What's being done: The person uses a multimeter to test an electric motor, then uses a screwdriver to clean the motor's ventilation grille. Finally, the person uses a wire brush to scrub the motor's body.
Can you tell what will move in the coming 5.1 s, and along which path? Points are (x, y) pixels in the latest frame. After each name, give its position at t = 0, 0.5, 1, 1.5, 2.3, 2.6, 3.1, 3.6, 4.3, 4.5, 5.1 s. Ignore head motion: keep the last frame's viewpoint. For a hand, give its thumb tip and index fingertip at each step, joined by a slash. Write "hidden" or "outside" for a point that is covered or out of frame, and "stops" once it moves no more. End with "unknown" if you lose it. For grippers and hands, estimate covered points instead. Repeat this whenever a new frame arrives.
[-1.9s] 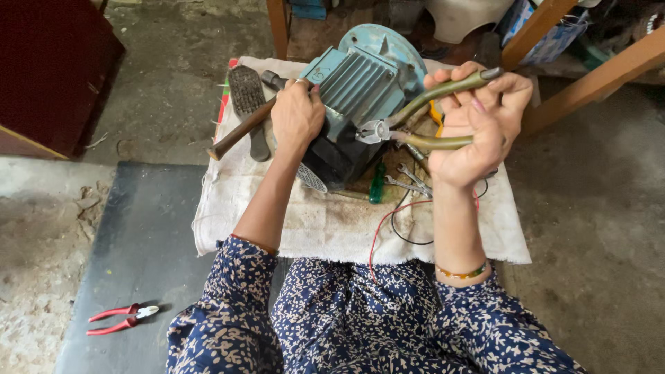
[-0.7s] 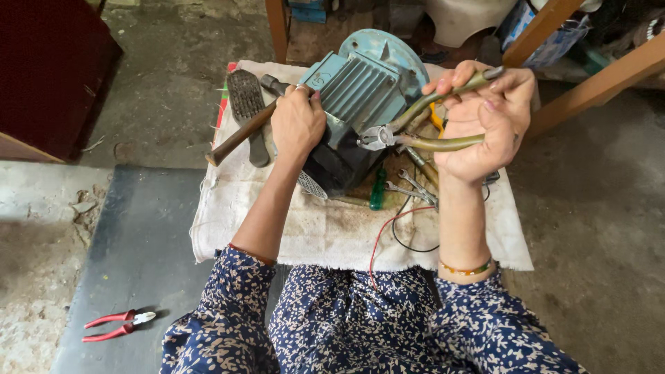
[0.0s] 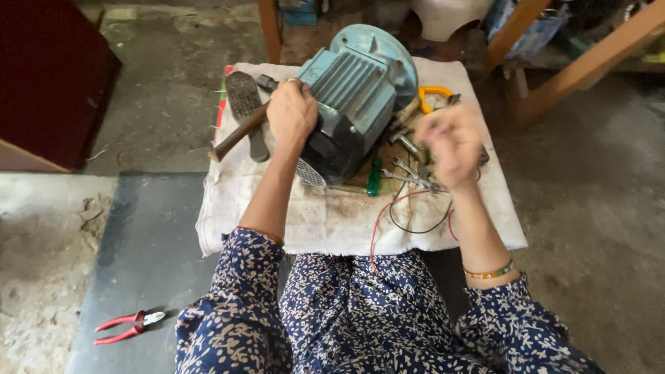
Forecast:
olive-handled pliers: (411, 150) (390, 184) (381, 194) stops
clamp multimeter with yellow jaws: (447, 110) (447, 110) (447, 110) (447, 110) (447, 110) (447, 110) (465, 120) (457, 109) (399, 94) (386, 100) (412, 93)
left hand: (305, 84)/(302, 87) (306, 84)/(303, 87) (307, 83)/(302, 88) (356, 107)/(317, 67) (328, 85)/(303, 72) (328, 83)/(304, 71) (333, 83)/(304, 71) (370, 116)/(346, 96) (353, 83)/(349, 89) (355, 81)/(350, 88) (299, 59)/(314, 58)
right hand: (436, 132)/(442, 131) (343, 223)/(346, 205) (386, 166)/(401, 153) (385, 143)/(387, 131) (388, 148)/(381, 141) (392, 157)/(377, 141) (440, 152)/(483, 125) (416, 161)/(458, 133) (347, 156)/(403, 106) (343, 154)/(401, 106) (381, 129)/(432, 97)

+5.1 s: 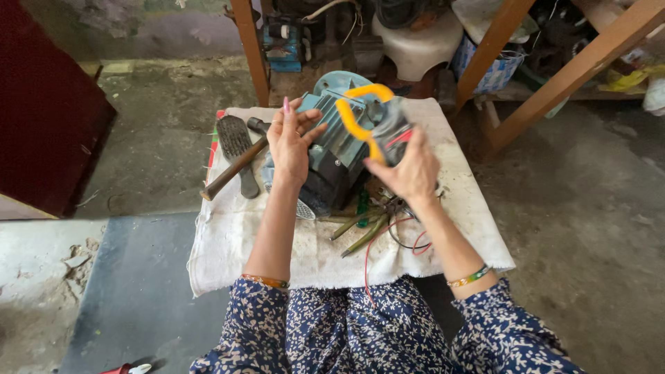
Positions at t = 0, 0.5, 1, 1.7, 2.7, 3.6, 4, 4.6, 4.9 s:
clamp multimeter with yellow jaws: (393, 135) (424, 132) (415, 131) (413, 144) (391, 153) (367, 113) (373, 110) (395, 107) (389, 104)
left hand: (289, 105)/(302, 103) (289, 105)/(304, 103) (295, 106)/(310, 104) (301, 107)/(312, 105) (327, 119)/(316, 104) (320, 100)/(317, 110) (312, 94)/(321, 109) (289, 96)/(306, 104) (289, 96)/(305, 105)
right hand: (368, 161)/(411, 130) (407, 151)/(455, 115) (390, 149)/(431, 127) (405, 158)/(411, 135) (388, 180)/(407, 119) (365, 154)/(373, 77) (376, 144)/(384, 78) (407, 137)/(395, 65) (407, 135)/(385, 67)

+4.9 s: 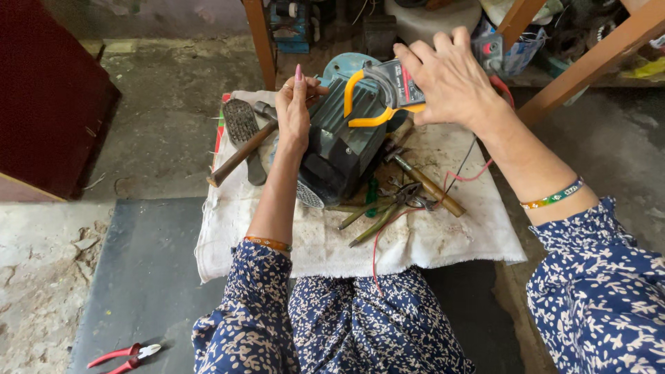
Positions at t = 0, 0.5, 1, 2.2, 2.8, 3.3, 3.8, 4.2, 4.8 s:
clamp multimeter with yellow jaws: (405, 83) (391, 75) (387, 84) (366, 84) stops
black test probe with lead: (442, 195) (442, 195) (442, 195) (442, 195) (459, 165) (471, 130) (463, 150) (443, 160) (459, 192)
left hand: (299, 75)/(315, 84) (323, 80)/(324, 82) (257, 82)/(281, 69) (345, 122)/(333, 105) (411, 179)/(411, 173) (378, 180)/(366, 174) (365, 196)/(376, 200) (387, 246)/(401, 227) (387, 280)/(384, 276)
right hand: (421, 118)/(402, 44) (406, 114)/(368, 49) (400, 119)/(355, 67) (471, 173)/(478, 157) (454, 143)/(448, 156) (503, 86)/(489, 103) (489, 80)/(500, 69) (457, 171)/(458, 163) (424, 180)/(424, 159)

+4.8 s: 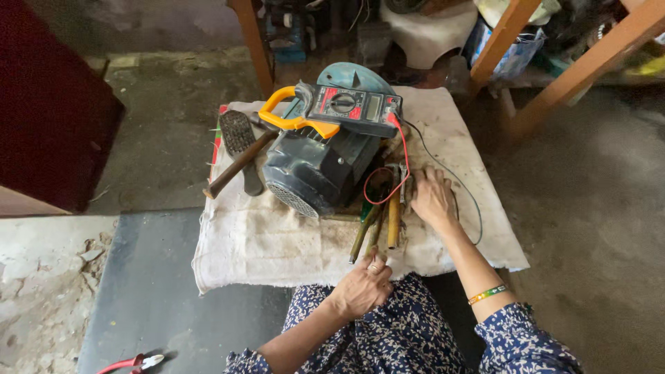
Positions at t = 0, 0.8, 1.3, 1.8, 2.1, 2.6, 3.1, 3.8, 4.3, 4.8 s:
red test probe with lead: hidden (306, 139) (318, 115) (320, 117) (322, 116) (323, 118) (320, 118) (320, 114) (282, 176) (303, 201)
black test probe with lead: (452, 203) (416, 184) (435, 197) (366, 175) (360, 175) (359, 171) (359, 174) (357, 172) (395, 167) (360, 169)
left hand: (379, 294)/(377, 290) (305, 143)/(301, 133) (314, 117)/(310, 115) (318, 117)/(314, 118) (316, 118)/(314, 117) (316, 127)/(319, 118) (315, 121)/(311, 121) (313, 122)/(312, 117) (280, 186)/(279, 180) (300, 209)/(300, 204)
right hand: (417, 191)/(417, 171) (415, 192)/(416, 184) (432, 201)/(429, 196) (368, 177)/(369, 177) (361, 176)/(363, 177) (358, 171)/(360, 175) (360, 168)/(364, 174) (357, 170)/(362, 172) (398, 167)/(398, 173) (364, 167)/(368, 173)

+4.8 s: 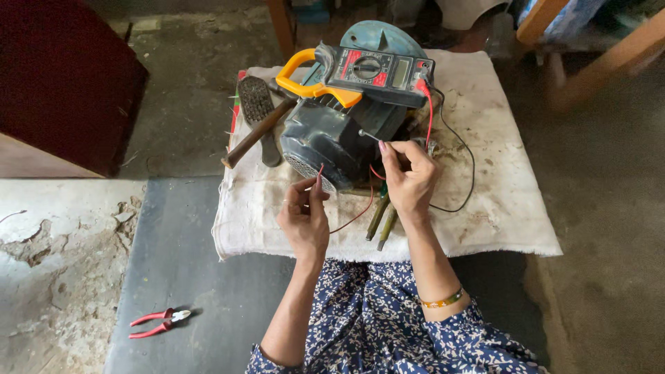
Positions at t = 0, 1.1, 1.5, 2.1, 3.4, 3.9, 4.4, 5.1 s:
clamp multimeter with yellow jaws: (364, 69) (364, 69) (364, 69) (364, 69) (364, 69) (365, 66) (363, 70) (475, 117)
blue electric motor: (347, 112) (347, 112) (347, 112) (347, 112) (347, 112) (347, 112) (347, 112) (358, 99)
red test probe with lead: (319, 177) (306, 183) (310, 182) (309, 185) (508, 148) (461, 185) stops
black test probe with lead: (381, 144) (385, 142) (378, 140) (375, 143) (517, 127) (433, 184) stops
left hand: (315, 186)/(315, 180) (303, 182)/(308, 189) (305, 184)/(310, 188) (306, 187)/(311, 190) (323, 105)/(306, 99) (312, 72)/(272, 61) (310, 71)/(275, 63) (318, 71)/(302, 77)
right hand: (386, 143)/(390, 149) (387, 142)/(392, 154) (383, 144)/(387, 153) (382, 146)/(388, 155) (516, 137)/(510, 146) (467, 101)/(475, 91) (383, 117)/(403, 54) (462, 149)/(500, 130)

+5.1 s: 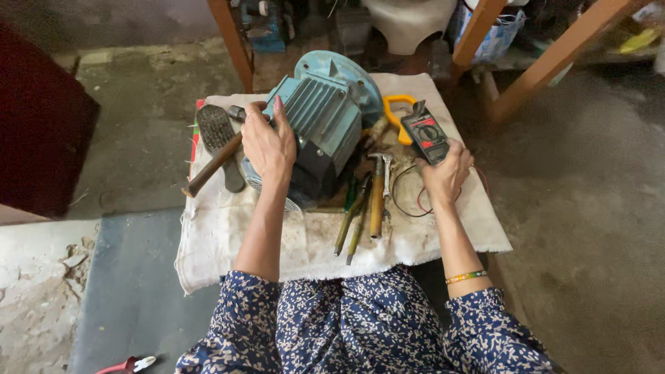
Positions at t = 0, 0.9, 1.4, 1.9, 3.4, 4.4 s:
clamp multimeter with yellow jaws: (424, 133) (394, 127) stops
left hand: (277, 101)/(262, 107) (279, 113)/(263, 120) (306, 129)/(264, 133) (312, 130)/(267, 132) (319, 105)/(272, 80) (324, 107)/(288, 91)
right hand: (418, 161)/(448, 142) (315, 63)/(337, 68) (324, 60)/(341, 65) (327, 61)/(340, 66) (328, 39)/(322, 57) (367, 169)/(348, 153)

